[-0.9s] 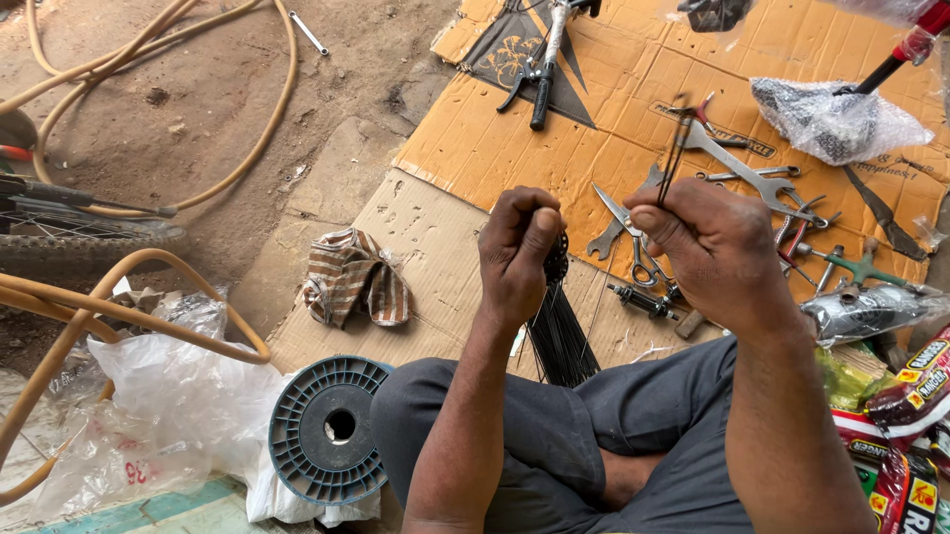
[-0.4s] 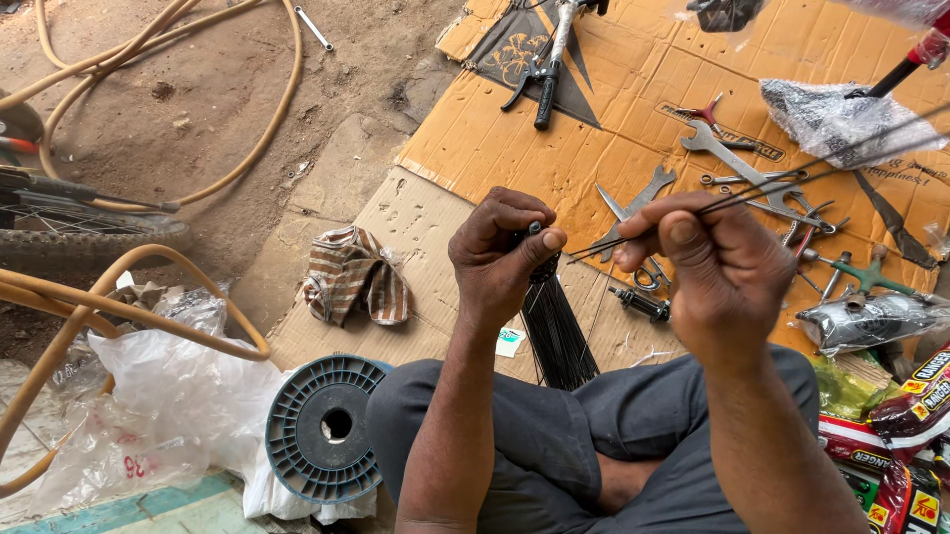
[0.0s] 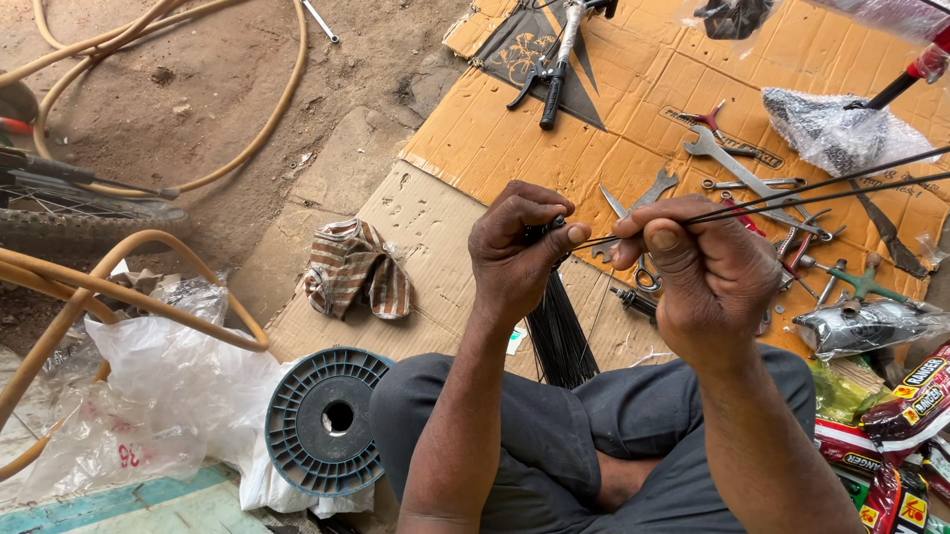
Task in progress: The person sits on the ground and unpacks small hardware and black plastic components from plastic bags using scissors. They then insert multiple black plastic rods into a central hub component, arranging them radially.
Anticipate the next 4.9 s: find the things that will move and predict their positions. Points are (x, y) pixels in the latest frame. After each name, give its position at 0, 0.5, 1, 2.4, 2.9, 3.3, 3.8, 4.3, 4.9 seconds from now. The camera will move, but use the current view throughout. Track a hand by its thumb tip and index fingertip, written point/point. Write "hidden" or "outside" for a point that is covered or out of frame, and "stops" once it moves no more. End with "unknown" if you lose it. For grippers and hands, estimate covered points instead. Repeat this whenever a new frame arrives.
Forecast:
black bicycle hub with spokes: (546, 240) (547, 241) (559, 255) (564, 265) (558, 269) (548, 278) (560, 267) (694, 219) (675, 345)
pair of thin black spokes: (764, 203) (750, 241) (573, 177) hidden hidden hidden hidden hidden hidden
left hand: (583, 232)/(563, 224) (591, 229)/(567, 221) (576, 234)/(559, 223) (587, 251)/(575, 237) (574, 243)/(563, 230) (563, 243)/(557, 230) (557, 237)/(550, 220) (602, 310)/(601, 301) (703, 135)/(645, 153)
right hand: (652, 229)/(634, 226) (624, 242)/(619, 235) (581, 219)/(598, 213) (595, 228)/(597, 209) (529, 313)/(556, 222) (531, 312)/(545, 245) (563, 302)/(562, 261) (716, 290)/(707, 232) (699, 333)/(687, 265)

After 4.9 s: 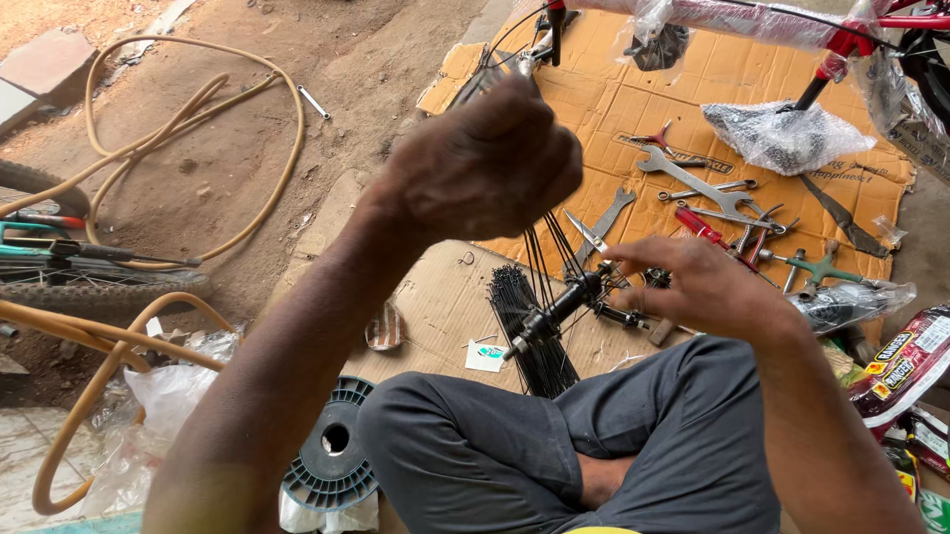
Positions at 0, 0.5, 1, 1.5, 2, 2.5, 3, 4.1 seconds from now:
black bicycle hub with spokes: (561, 309) (557, 340) (517, 269) (434, 235) (424, 233) (423, 250) (340, 275) (438, 266)
small bunch of thin black spokes: hidden hidden hidden hidden hidden hidden (542, 304) (529, 254)
left hand: (554, 141)/(506, 159) (509, 188)/(490, 135) (517, 235)/(513, 239) (422, 198)/(417, 210) (417, 207)/(412, 221) (401, 215)/(396, 219) (418, 205)/(408, 215) (398, 206)/(401, 212)
right hand: (617, 310)/(603, 253) (580, 205)/(558, 219) (505, 204)/(503, 184) (565, 319)/(577, 320) (555, 339)/(560, 346) (514, 332)/(536, 321) (540, 324)/(549, 339) (540, 263)/(540, 256)

